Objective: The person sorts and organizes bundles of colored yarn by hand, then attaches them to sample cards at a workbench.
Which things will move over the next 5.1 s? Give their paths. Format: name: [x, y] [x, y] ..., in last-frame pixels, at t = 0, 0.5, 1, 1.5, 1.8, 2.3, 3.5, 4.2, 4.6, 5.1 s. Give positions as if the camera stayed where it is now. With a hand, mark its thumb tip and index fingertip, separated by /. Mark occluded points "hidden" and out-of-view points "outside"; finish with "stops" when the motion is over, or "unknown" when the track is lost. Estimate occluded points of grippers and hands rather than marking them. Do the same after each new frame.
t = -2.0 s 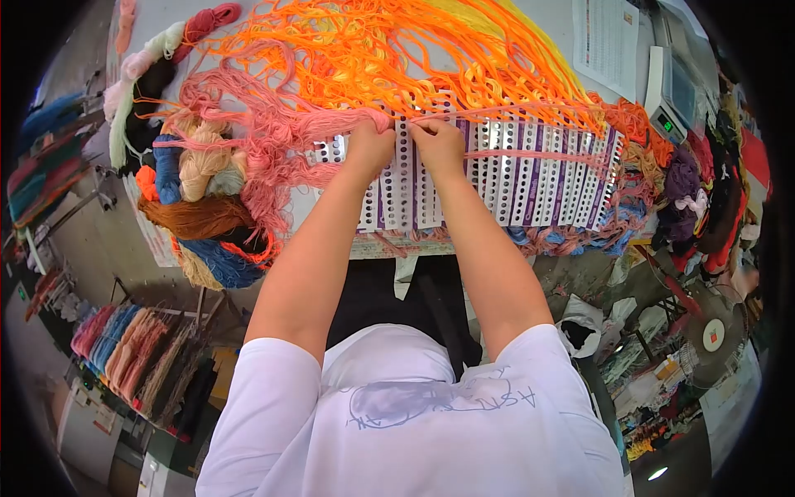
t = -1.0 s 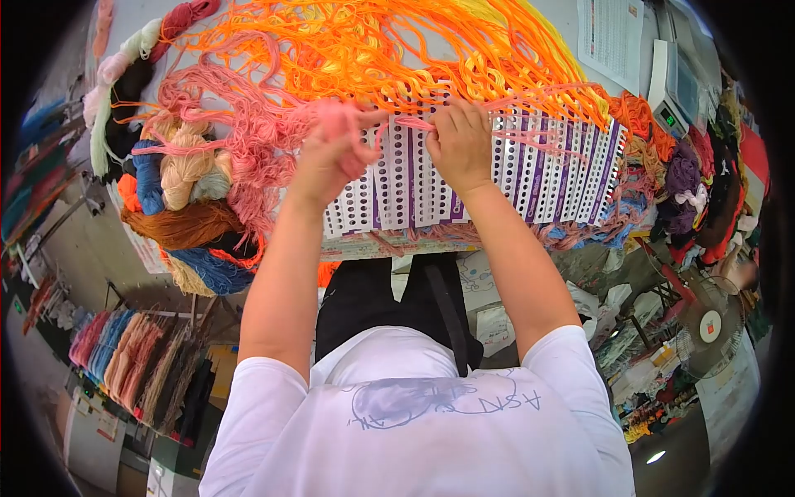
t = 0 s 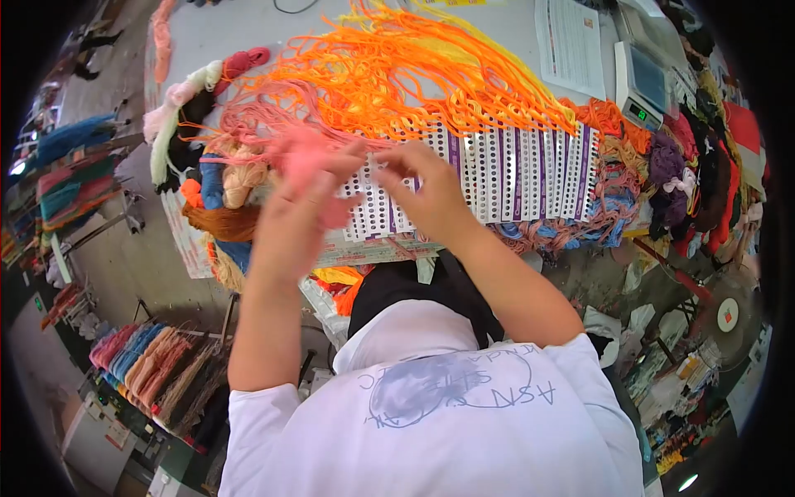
pink yarn bundle: [304, 159] [365, 280] [379, 355] [388, 371] [385, 382] [371, 396] [368, 365] [303, 310] [282, 208] [206, 190]
thin bunch of pink yarn strands: hidden hidden hidden hidden hidden hidden [456, 357] [393, 314] [583, 201] [648, 237]
left hand: [320, 172]/[344, 157] [370, 306]/[420, 245] [441, 412]/[420, 282] [452, 429]/[436, 289] [445, 431]/[431, 283] [437, 443]/[427, 315] [355, 402]/[427, 295] [332, 375]/[360, 260] [156, 221]/[156, 233] [107, 210]/[106, 218]
right hand: [386, 180]/[385, 165] [447, 312]/[424, 296] [476, 373]/[451, 359] [493, 379]/[467, 370] [489, 406]/[464, 385] [487, 415]/[472, 399] [423, 387]/[409, 341] [409, 346]/[395, 332] [678, 222]/[673, 218] [716, 275]/[714, 271]

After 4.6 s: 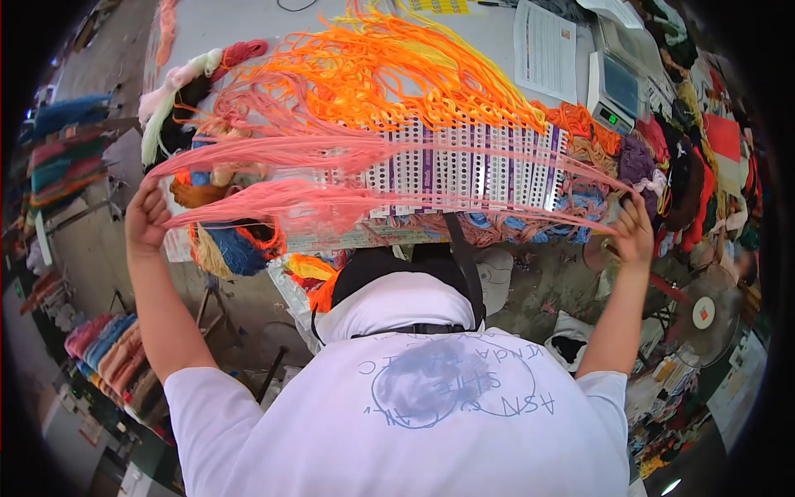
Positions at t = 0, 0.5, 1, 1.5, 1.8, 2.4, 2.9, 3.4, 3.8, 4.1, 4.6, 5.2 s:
pink yarn bundle: [267, 180] [195, 169] [336, 125] [349, 127] [346, 127] [364, 114] [261, 117] [341, 128] [353, 184] [343, 210] [360, 213] [357, 231]
thin bunch of pink yarn strands: [547, 186] [617, 234] [485, 141] [456, 138] [454, 139] [447, 135] [355, 126] hidden hidden hidden hidden hidden
left hand: [151, 182]/[149, 192] [100, 177]/[98, 185] [388, 142]/[388, 138] [396, 138]/[397, 140] [385, 134]/[383, 133] [400, 144]/[401, 135] [232, 105]/[232, 102] [350, 124]/[398, 122] [324, 157]/[388, 139] [349, 184]/[405, 142] [356, 193]/[407, 134] [365, 231]/[413, 162]
right hand: [640, 204]/[635, 200] [688, 268]/[685, 265] [437, 138]/[435, 140] [403, 138]/[403, 137] [408, 142]/[408, 134] [412, 141]/[414, 135] [418, 135]/[420, 132] [372, 168]/[367, 150] [421, 188]/[412, 202] [447, 206]/[425, 191] [431, 262]/[429, 252] [407, 261]/[408, 240]

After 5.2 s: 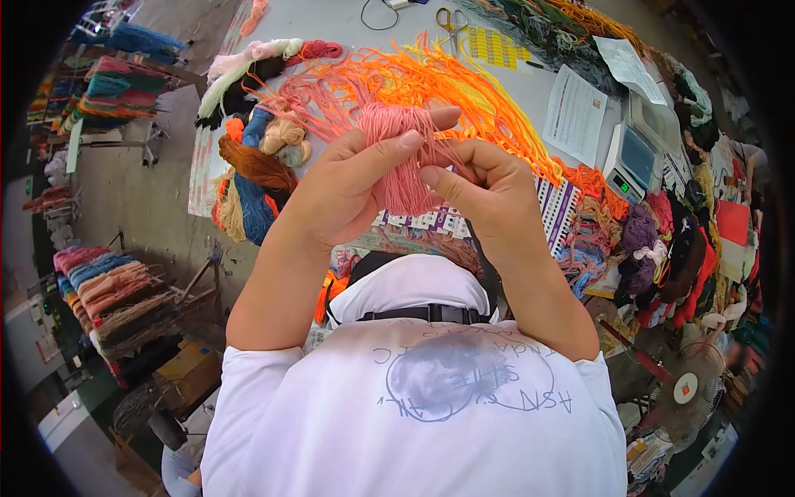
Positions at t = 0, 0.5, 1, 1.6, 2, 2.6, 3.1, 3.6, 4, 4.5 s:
pink yarn bundle: [400, 147] [378, 144] [381, 146] [383, 139] [387, 153] [373, 139] [351, 155] [280, 127] [357, 120] [398, 140]
thin bunch of pink yarn strands: hidden hidden hidden [431, 151] [440, 155] [427, 156] [475, 194] [585, 265] [554, 191] [496, 178]
left hand: [410, 133]/[445, 118] [403, 159]/[421, 113] [403, 160]/[427, 117] [409, 143]/[420, 111] [386, 127]/[431, 121] [381, 143]/[410, 116] [310, 138]/[308, 147] [192, 103]/[189, 109] [403, 140]/[405, 143] [434, 163]/[433, 165]
right hand: [427, 177]/[430, 172] [430, 190]/[421, 187] [434, 196]/[422, 187] [431, 176]/[438, 169] [423, 169]/[419, 149] [420, 173]/[412, 161] [524, 204]/[516, 203] [654, 312]/[652, 312] [531, 193]/[527, 188] [444, 163]/[446, 164]

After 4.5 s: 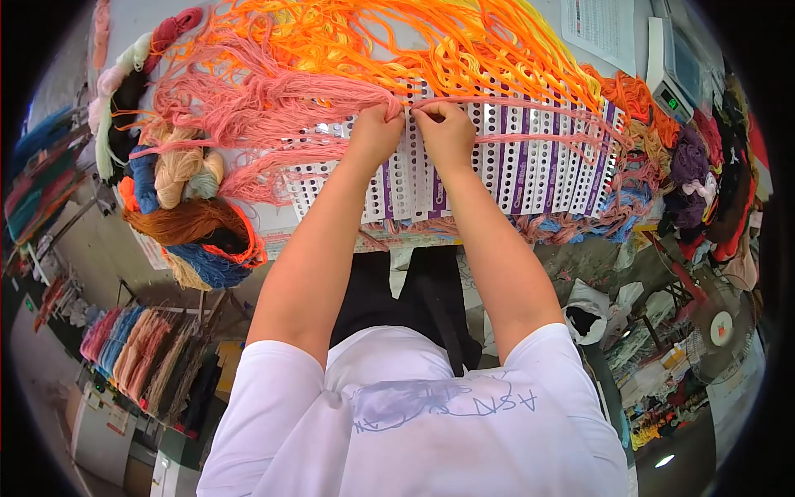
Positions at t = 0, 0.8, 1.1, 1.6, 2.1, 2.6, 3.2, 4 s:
pink yarn bundle: [329, 99] [296, 112] [338, 94] [209, 121] [193, 353] outside hidden hidden
thin bunch of pink yarn strands: [509, 122] [414, 110] [487, 114] [337, 103] hidden hidden hidden hidden
left hand: [400, 115]/[400, 117] [297, 93]/[309, 88] [401, 110]/[400, 103] [162, 107]/[161, 100] [177, 409]/[289, 325] unknown
right hand: [417, 114]/[421, 113] [446, 120]/[443, 104] [434, 121]/[436, 112] [436, 112]/[435, 99] [303, 393]/[282, 349] outside outside unknown

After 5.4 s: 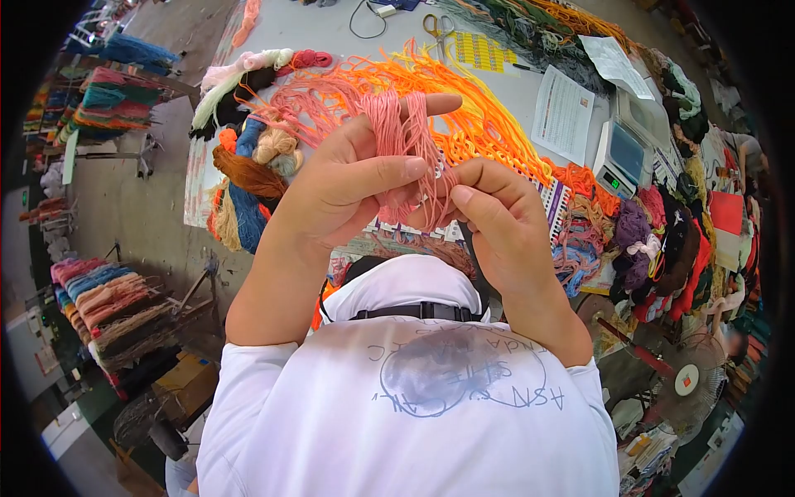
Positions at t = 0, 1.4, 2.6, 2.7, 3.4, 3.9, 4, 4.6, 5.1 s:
pink yarn bundle: [400, 147] [391, 158] [300, 179] [281, 178] [383, 140] [398, 146] [398, 147] [391, 133] [387, 126]
thin bunch of pink yarn strands: hidden [437, 160] [536, 243] [557, 273] [508, 186] [488, 180] [486, 179] [446, 160] [435, 160]
left hand: [429, 161]/[440, 100] [378, 135]/[437, 130] [211, 127]/[204, 140] [179, 131]/[173, 140] [436, 162]/[427, 162] [437, 165]/[433, 169] [437, 164]/[434, 169] [409, 146]/[416, 143] [402, 143]/[404, 135]
right hand: [459, 190]/[438, 188] [419, 182]/[419, 172] [621, 262]/[619, 264] [645, 296]/[644, 300] [464, 163]/[462, 166] [441, 169]/[442, 168] [441, 171]/[442, 167] [451, 167]/[453, 164] [452, 171]/[454, 165]

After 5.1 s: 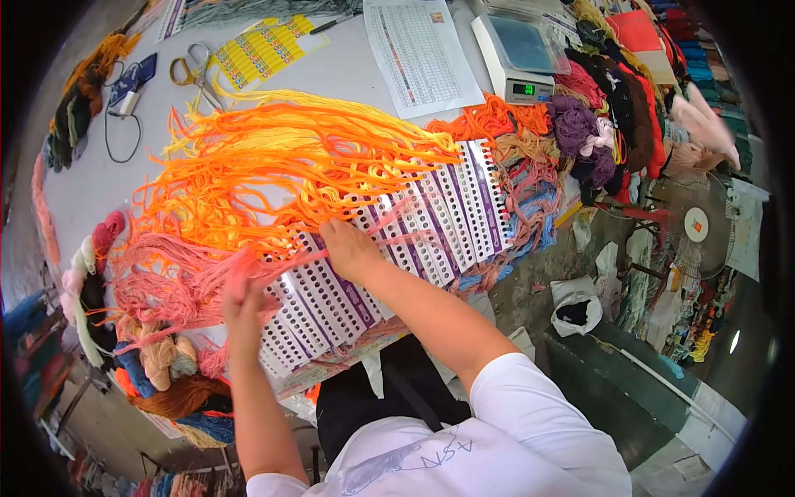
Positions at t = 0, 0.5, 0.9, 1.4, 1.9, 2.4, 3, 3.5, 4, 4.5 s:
pink yarn bundle: [217, 283] [181, 319] [136, 373] outside outside outside [711, 399] [309, 393] [538, 491] [655, 272]
thin bunch of pink yarn strands: [304, 258] [237, 284] [238, 300] hidden hidden hidden hidden hidden hidden hidden
thin bunch of pink yarn strands: hidden hidden hidden hidden hidden hidden [723, 226] [623, 66] hidden hidden
left hand: [250, 286]/[244, 270] [142, 316]/[145, 325] [83, 379]/[83, 365] outside/[533, 496] outside outside [678, 475]/[660, 479] outside outside [675, 324]/[677, 317]
right hand: [334, 245]/[330, 234] [326, 244]/[324, 233] [325, 278]/[321, 261] outside outside outside [745, 183]/[741, 192] [677, 47]/[675, 48] unknown

